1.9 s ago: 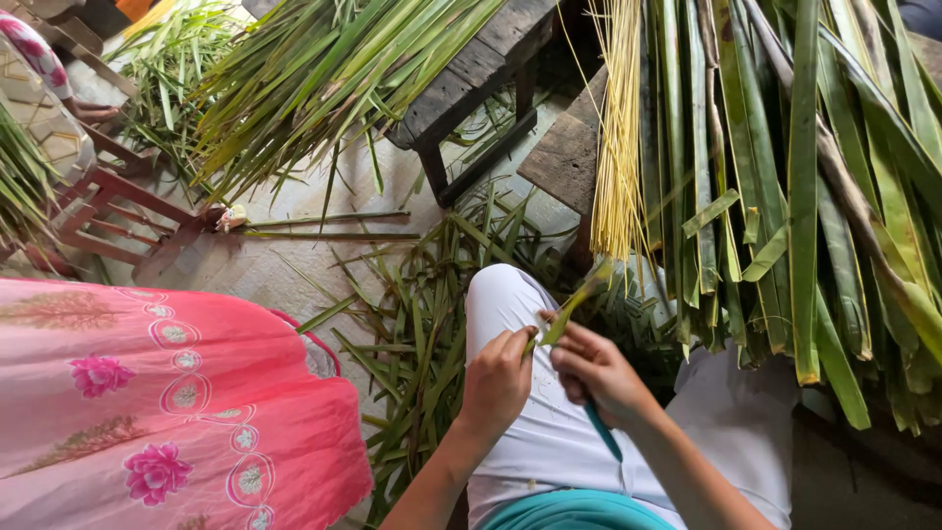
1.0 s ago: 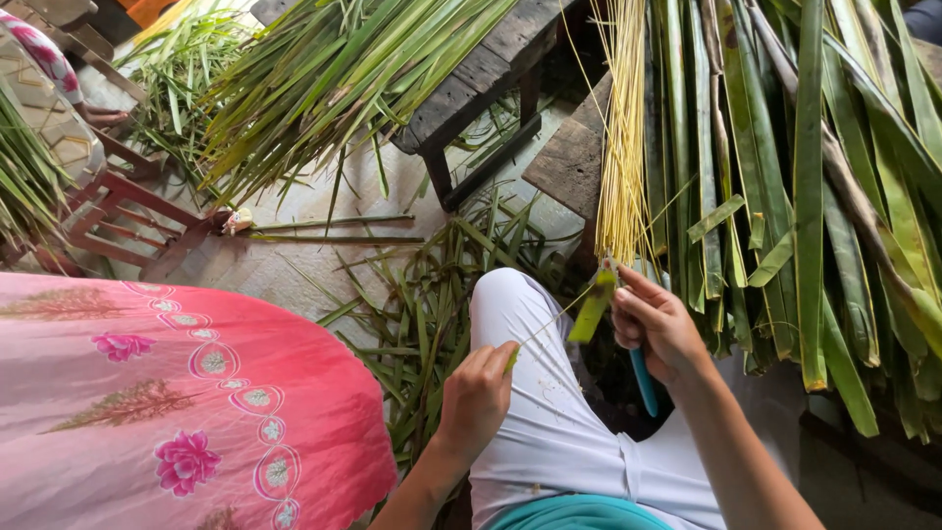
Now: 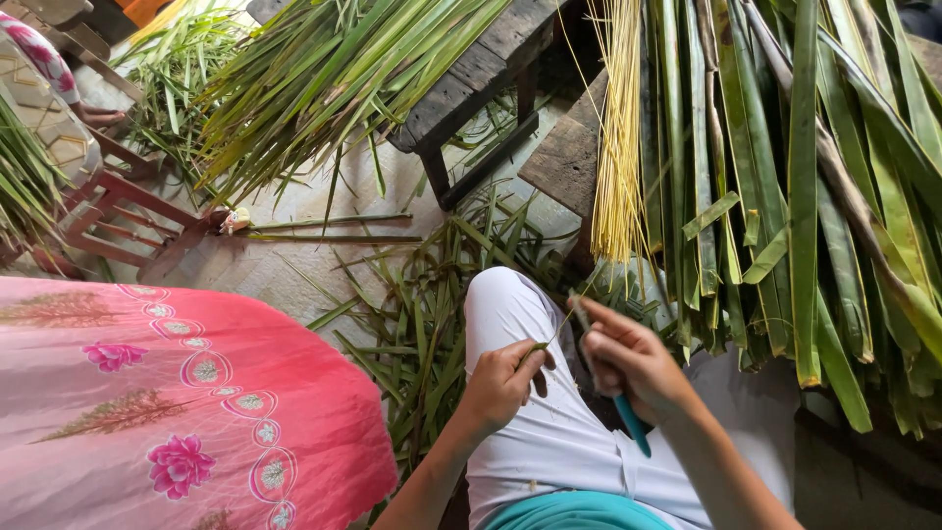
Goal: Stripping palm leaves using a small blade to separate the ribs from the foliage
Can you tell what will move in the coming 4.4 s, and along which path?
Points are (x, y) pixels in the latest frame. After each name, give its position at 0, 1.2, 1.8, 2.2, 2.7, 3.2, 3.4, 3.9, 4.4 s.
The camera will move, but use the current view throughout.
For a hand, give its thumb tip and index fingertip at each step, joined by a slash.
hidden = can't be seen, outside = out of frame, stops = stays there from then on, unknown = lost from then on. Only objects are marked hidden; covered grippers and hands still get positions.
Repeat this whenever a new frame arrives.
small knife with teal handle: (611, 383) (581, 394) (605, 375) (624, 360) (622, 354) (568, 392) (569, 393) (573, 392) (579, 391)
green palm leaflet with thin rib: (553, 336) (545, 333) (540, 341) (557, 336) (553, 332) (541, 316) (544, 319) (550, 325) (553, 326)
left hand: (541, 358)/(552, 370) (526, 359)/(534, 331) (526, 363)/(529, 355) (539, 363)/(549, 370) (536, 374)/(547, 357) (529, 346)/(535, 351) (537, 346)/(537, 348) (533, 356)/(530, 363) (527, 361)/(541, 361)
right hand: (591, 340)/(575, 298) (563, 352)/(551, 322) (587, 339)/(577, 302) (608, 315)/(591, 285) (606, 302)/(589, 271) (534, 362)/(530, 307) (536, 359)/(528, 314) (544, 353)/(535, 320) (553, 362)/(535, 320)

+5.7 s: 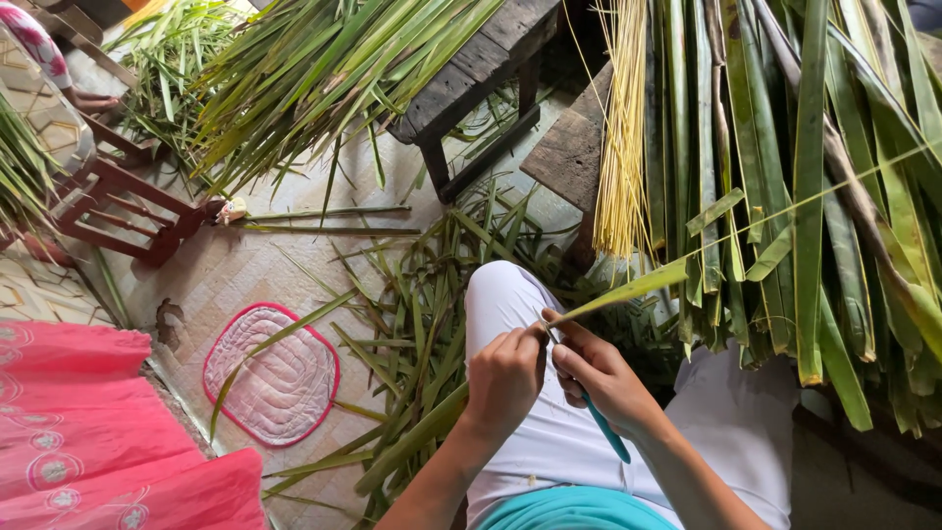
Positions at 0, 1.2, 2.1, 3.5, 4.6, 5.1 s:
small knife with teal handle: (584, 397) (572, 347) (626, 330) (602, 384) (637, 347) (600, 388)
green palm leaflet with thin rib: (556, 321) (565, 323) (548, 321) (537, 333) stops
left hand: (538, 343)/(538, 330) (542, 349)/(548, 329) (532, 357)/(539, 326) (523, 364)/(527, 336) (511, 378)/(516, 374) (496, 378)/(516, 342)
right hand: (557, 351)/(540, 313) (553, 346)/(554, 349) (600, 302)/(596, 257) (576, 340)/(563, 303) (614, 293)/(597, 259) (571, 349)/(557, 315)

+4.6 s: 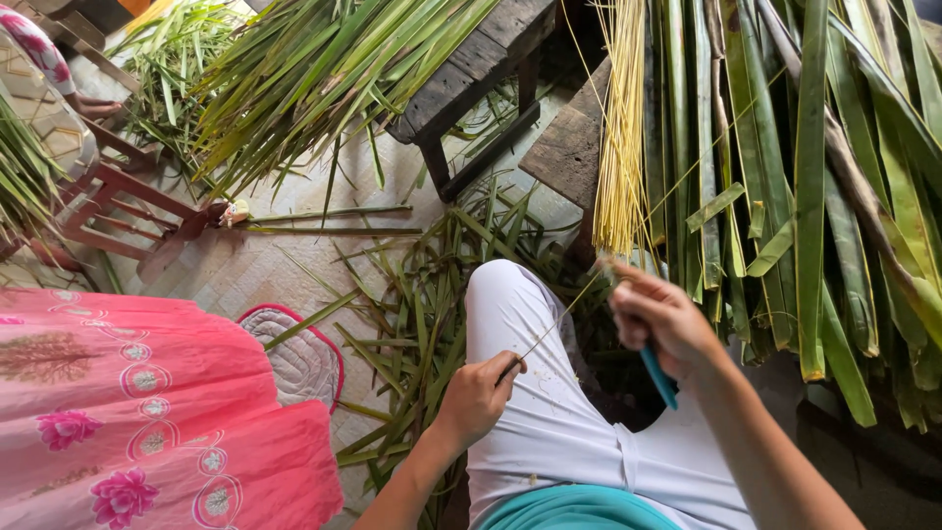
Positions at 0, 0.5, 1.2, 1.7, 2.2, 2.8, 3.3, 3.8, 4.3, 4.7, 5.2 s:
small knife with teal handle: (640, 342) (603, 384) (625, 354) (586, 396) (640, 339) (644, 341) (620, 361) (586, 393) (618, 358) (592, 394) (586, 392)
green palm leaflet with thin rib: (542, 339) (537, 336) (530, 333) (536, 335) (543, 336) (542, 333) (536, 335) (542, 330) (550, 324) (555, 322) (556, 318)
left hand: (515, 374)/(520, 370) (500, 374)/(520, 338) (487, 369)/(503, 337) (529, 350)/(538, 350) (522, 365)/(531, 364) (518, 368)/(528, 355) (507, 373)/(512, 346) (534, 346)/(542, 335) (528, 366)/(547, 364) (539, 349)/(543, 366) (533, 341)/(538, 346)
right hand: (617, 289)/(599, 255) (574, 345)/(560, 311) (605, 303)/(592, 266) (558, 359)/(553, 323) (623, 291)/(609, 247) (622, 295)/(604, 254) (597, 318)/(583, 280) (561, 352)/(553, 320) (597, 313)/(589, 274) (562, 361)/(553, 312) (555, 353)/(544, 315)

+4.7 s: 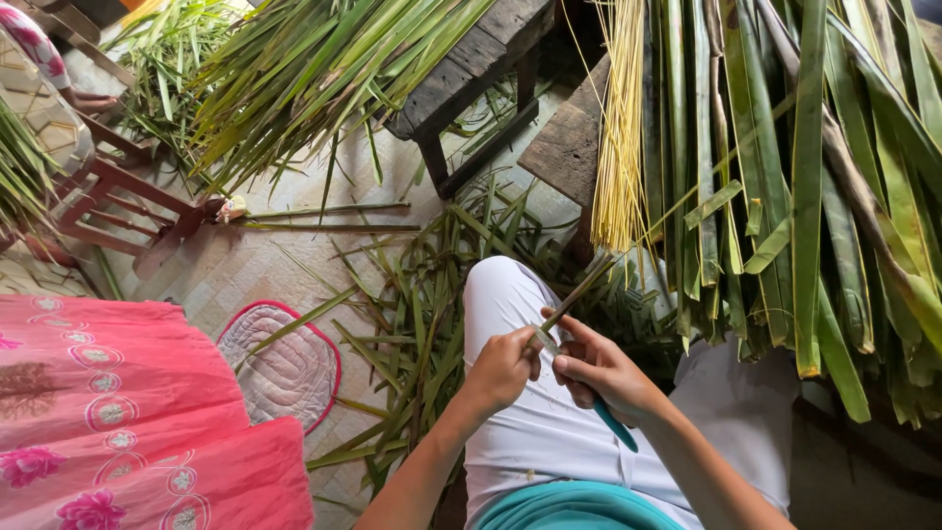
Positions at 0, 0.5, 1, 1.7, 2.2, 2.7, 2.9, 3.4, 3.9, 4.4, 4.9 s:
small knife with teal handle: (587, 393) (581, 391) (583, 389) (587, 391) (586, 369) (609, 340) (610, 340) (627, 332) (584, 379) (597, 385) (616, 367)
left hand: (534, 349)/(539, 366) (529, 340)/(534, 345) (532, 333)/(534, 338) (536, 328)/(539, 320) (537, 335)/(541, 316) (522, 356)/(528, 322) (517, 357)/(526, 322) (496, 356)/(507, 327) (545, 334)/(547, 302) (540, 348)/(552, 340) (549, 355)/(560, 354)
right hand: (557, 360)/(548, 311) (551, 353)/(540, 315) (553, 342)/(540, 315) (563, 342)/(548, 320) (560, 338)/(552, 325) (591, 301)/(583, 302) (593, 301)/(586, 304) (616, 292)/(611, 258) (564, 343)/(559, 305) (572, 345)/(564, 310) (592, 327)/(572, 299)

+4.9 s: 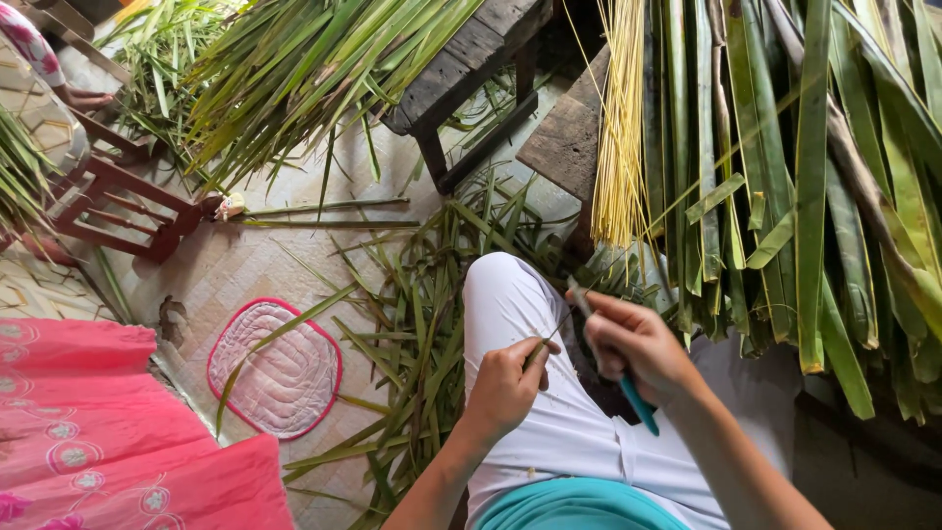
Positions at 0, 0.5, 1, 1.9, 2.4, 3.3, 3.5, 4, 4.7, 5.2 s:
small knife with teal handle: (615, 365) (616, 359) (612, 360) (597, 376) (594, 378) (642, 338) (608, 372) (617, 374) (623, 369) (604, 389)
left hand: (547, 353)/(558, 352) (544, 351)/(558, 375) (545, 349)/(536, 314) (533, 355)/(535, 307) (528, 356)/(535, 312) (531, 372)/(544, 331) (527, 361)/(540, 320) (538, 356)/(559, 349) (533, 358)/(557, 353) (522, 357)/(538, 326)
right hand: (592, 325)/(571, 296) (598, 312)/(587, 280) (588, 317)/(570, 288) (573, 340)/(559, 307) (573, 340)/(555, 307) (629, 285)/(610, 256) (579, 328)/(556, 297) (595, 319)/(566, 289) (602, 314)/(582, 287) (579, 332)/(554, 304)

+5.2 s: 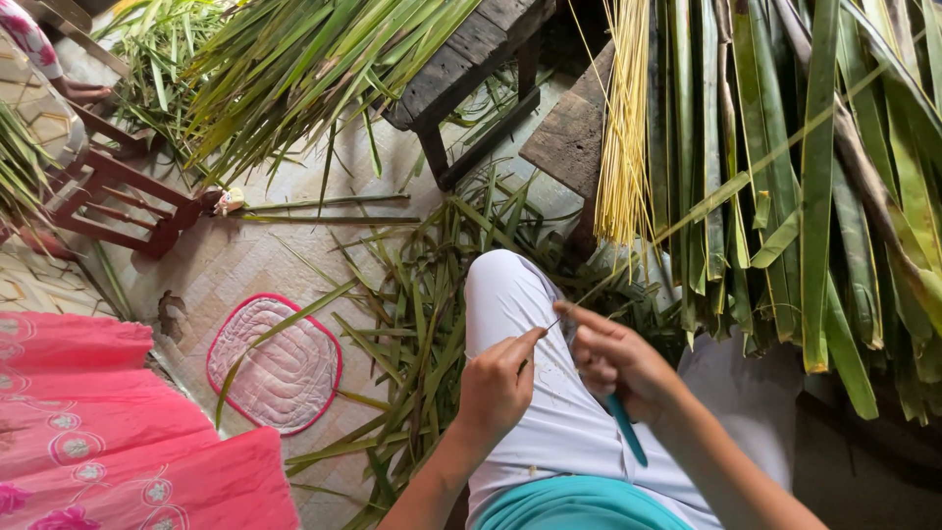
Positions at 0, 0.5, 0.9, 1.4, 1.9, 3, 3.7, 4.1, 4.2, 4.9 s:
small knife with teal handle: (606, 392) (610, 388) (651, 355) (637, 357) (638, 357) (609, 373) (600, 370) (605, 353) (614, 337) (593, 369)
green palm leaflet with thin rib: (551, 325) (550, 324) (560, 328) (551, 323) (558, 332) (545, 323) (539, 331) (548, 314) (556, 313) (525, 304)
left hand: (524, 359)/(541, 327) (525, 359)/(540, 320) (536, 362)/(552, 344) (528, 364)/(533, 318) (539, 361)/(555, 347) (531, 364)/(535, 324) (527, 363)/(533, 324) (543, 353)/(554, 323) (554, 357)/(560, 326) (524, 330)/(545, 331)
right hand: (581, 334)/(556, 305) (585, 332)/(562, 301) (635, 292)/(609, 263) (620, 304)/(603, 268) (617, 302)/(595, 270) (585, 323)/(564, 288) (575, 325)/(555, 290) (584, 307)/(561, 273) (595, 288)/(574, 254) (564, 343)/(554, 310)

